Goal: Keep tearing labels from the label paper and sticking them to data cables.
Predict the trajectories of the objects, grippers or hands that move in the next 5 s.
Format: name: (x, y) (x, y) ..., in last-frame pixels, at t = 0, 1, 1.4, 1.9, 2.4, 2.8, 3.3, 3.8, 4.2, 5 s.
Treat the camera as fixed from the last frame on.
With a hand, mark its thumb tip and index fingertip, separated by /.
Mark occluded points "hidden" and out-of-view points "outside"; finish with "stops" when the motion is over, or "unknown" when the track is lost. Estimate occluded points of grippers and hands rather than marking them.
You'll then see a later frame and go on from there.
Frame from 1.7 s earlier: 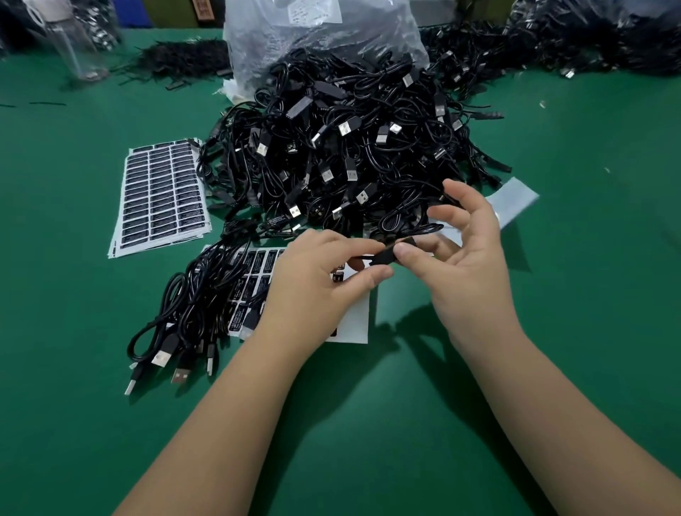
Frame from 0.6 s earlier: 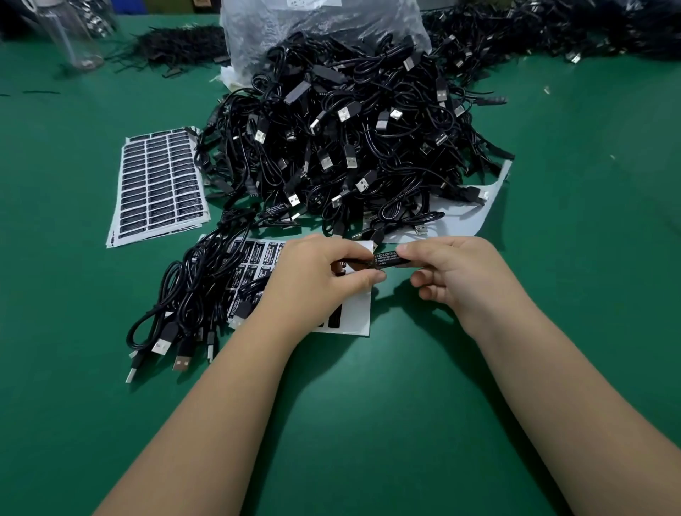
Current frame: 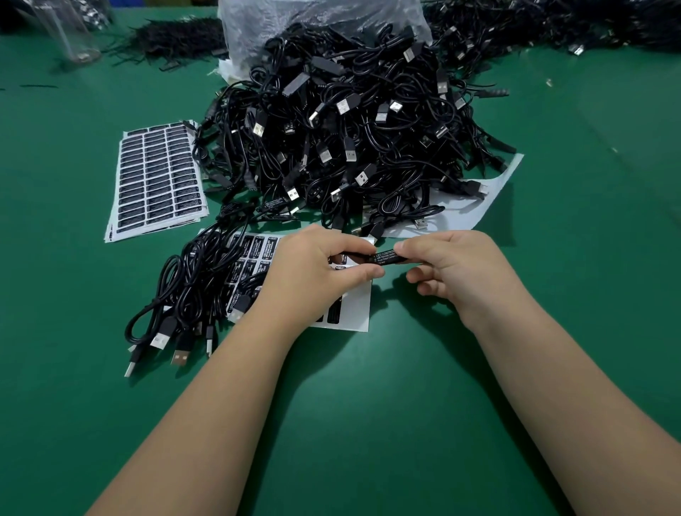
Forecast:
black USB data cable: (360, 257) (354, 259) (355, 259) (354, 258) (356, 259) (356, 254) (357, 249) (363, 243) (369, 251) (383, 253)
small black printed label: (385, 256) (386, 257) (384, 258) (382, 258) (382, 259) (380, 251) (381, 244) (386, 230) (385, 236) (391, 241)
left hand: (386, 268)/(383, 246) (385, 270)/(375, 251) (385, 269)/(383, 245) (383, 268)/(383, 250) (381, 268)/(382, 254) (379, 262)/(378, 246) (387, 252)/(385, 242) (388, 245)/(385, 224) (389, 250)/(377, 274) (378, 249)/(392, 269)
right hand: (391, 247)/(395, 251) (391, 245)/(398, 248) (390, 249)/(396, 252) (389, 249)/(392, 252) (391, 250)/(389, 258) (389, 240)/(392, 241) (384, 234)/(391, 213) (397, 231)/(392, 199) (389, 240)/(385, 211) (401, 225)/(391, 218)

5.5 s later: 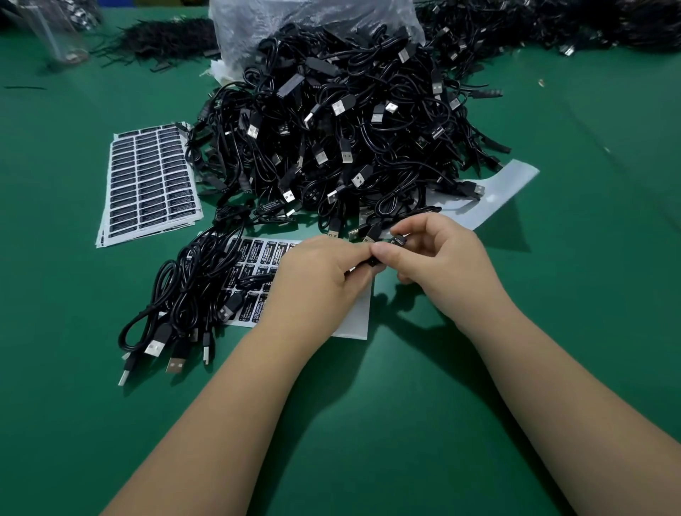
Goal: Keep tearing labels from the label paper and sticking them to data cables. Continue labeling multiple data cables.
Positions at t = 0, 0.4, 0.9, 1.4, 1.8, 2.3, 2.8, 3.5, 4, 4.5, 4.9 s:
black USB data cable: (367, 263) (336, 232) hidden hidden hidden hidden hidden hidden hidden hidden hidden
black USB data cable: hidden (398, 212) (398, 212) (398, 212) (398, 212) (404, 220) (335, 254) (351, 306) (329, 373) (292, 353) (284, 342)
partly used sheet of black labels: (297, 287) (297, 287) (238, 260) (315, 272) (299, 290) stops
left hand: (380, 256)/(380, 256) (351, 228)/(344, 265) (210, 268)/(186, 227) (292, 261)/(310, 231) (370, 297)/(329, 231) (357, 279)/(334, 234) (352, 250)/(363, 240) (301, 224)/(372, 259) (358, 268)/(362, 249) (351, 258)/(370, 261) (303, 239)/(326, 254)
right hand: (372, 244)/(390, 231) (442, 203)/(424, 194) (359, 256)/(345, 254) (428, 228)/(412, 204) (412, 236)/(420, 201) (434, 220)/(427, 239) (378, 240)/(369, 257) (402, 222)/(392, 221) (359, 252)/(362, 264) (371, 246)/(366, 232) (333, 316)/(344, 284)

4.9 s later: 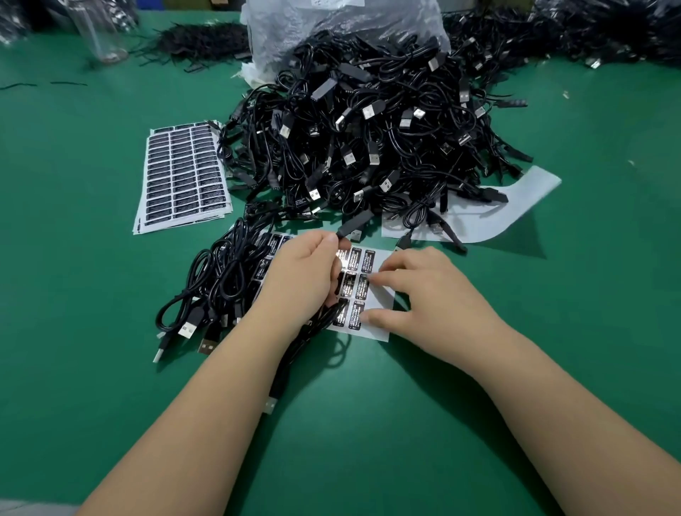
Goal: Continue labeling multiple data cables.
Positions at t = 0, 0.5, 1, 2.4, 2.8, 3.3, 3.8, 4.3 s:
right hand: (355, 310)/(365, 280) (368, 254)/(381, 261) (376, 244)/(370, 234) (379, 243)/(372, 250) (368, 244)/(364, 241) (371, 242)/(366, 237) (372, 239)/(367, 239) (377, 241)/(369, 243)

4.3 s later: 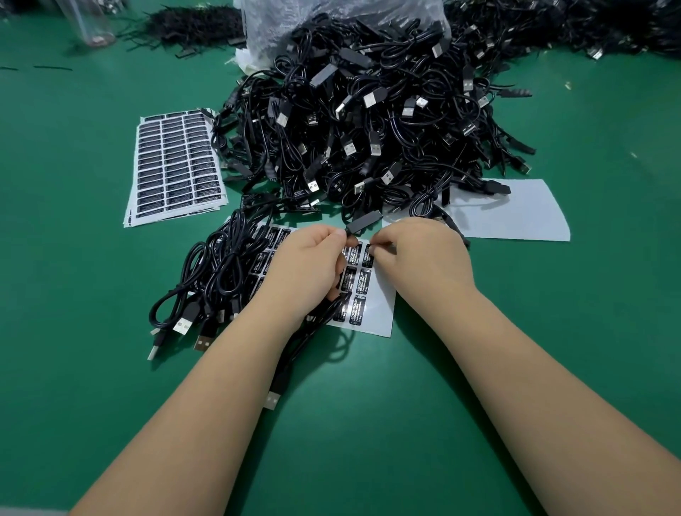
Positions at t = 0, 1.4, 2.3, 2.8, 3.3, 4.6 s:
small black printed label: (368, 255) (372, 237) (373, 239) (380, 235) (374, 239) (373, 245)
left hand: (337, 230)/(356, 246) (351, 237)/(375, 265) (351, 238)/(372, 257) (351, 238)/(372, 257) (351, 239)/(370, 258) (361, 241)/(370, 262)
right hand: (379, 234)/(369, 237) (380, 221)/(379, 224) (379, 226)/(380, 230) (385, 224)/(386, 230) (380, 227)/(382, 231) (381, 230)/(384, 244)

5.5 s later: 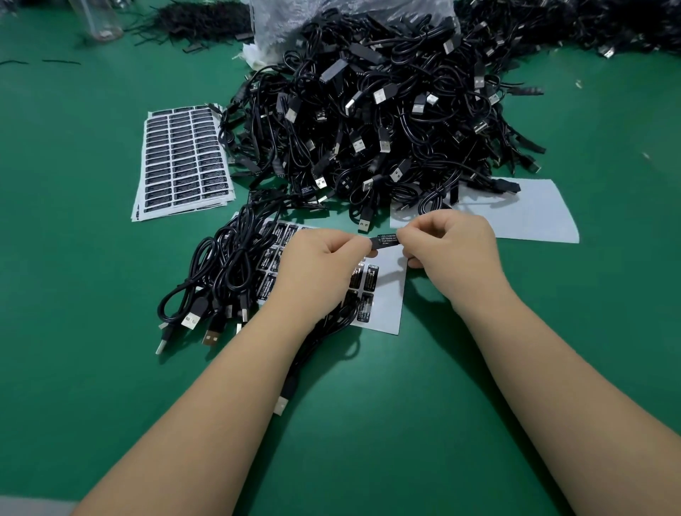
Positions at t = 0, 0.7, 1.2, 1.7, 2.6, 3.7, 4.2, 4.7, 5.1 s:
small black printed label: (386, 240) (386, 240) (382, 238) (384, 239) (378, 241) (378, 244) (374, 233) (379, 236) (383, 234)
left hand: (364, 239)/(380, 253) (361, 242)/(379, 255) (360, 237)/(376, 253) (364, 234)/(383, 257) (365, 241)/(365, 263) (366, 241)/(360, 262) (361, 232)/(375, 253) (367, 225)/(379, 238) (383, 240)/(392, 219)
right hand: (403, 232)/(397, 237) (392, 225)/(391, 231) (388, 225)/(387, 230) (389, 226)/(388, 228) (388, 233)/(381, 230) (386, 237)/(391, 245) (384, 230)/(384, 207) (383, 238)/(372, 221) (398, 232)/(385, 222)

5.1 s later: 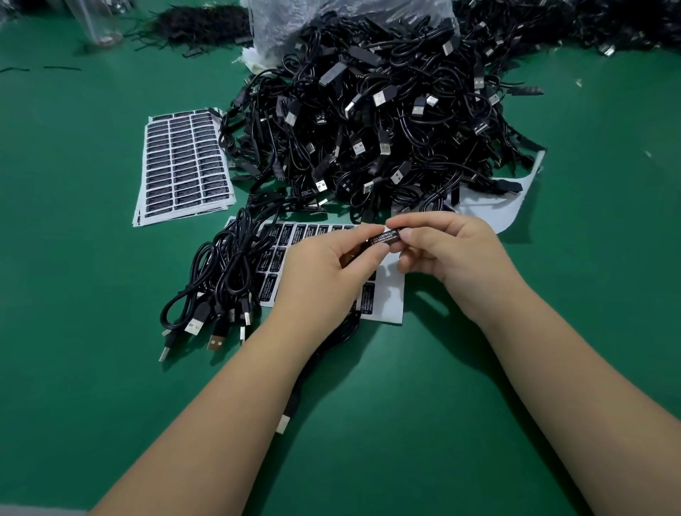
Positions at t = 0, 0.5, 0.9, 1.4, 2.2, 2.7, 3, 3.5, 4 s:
black USB data cable: (340, 330) (342, 331) (344, 330) (343, 331) (347, 328) (347, 329) (349, 327) (349, 326) (214, 271)
left hand: (384, 243)/(393, 222) (375, 240)/(392, 222) (382, 250)/(391, 224) (380, 249)/(387, 228) (371, 246)/(376, 262) (368, 246)/(377, 226) (368, 241)/(377, 226) (375, 243)/(381, 244) (244, 130)/(253, 184)
right hand: (399, 234)/(386, 225) (400, 226)/(383, 221) (397, 230)/(384, 221) (393, 224)/(382, 225) (399, 228)/(378, 226) (392, 234)/(374, 233) (389, 235)/(372, 236) (383, 240)/(370, 240) (381, 220)/(372, 225)

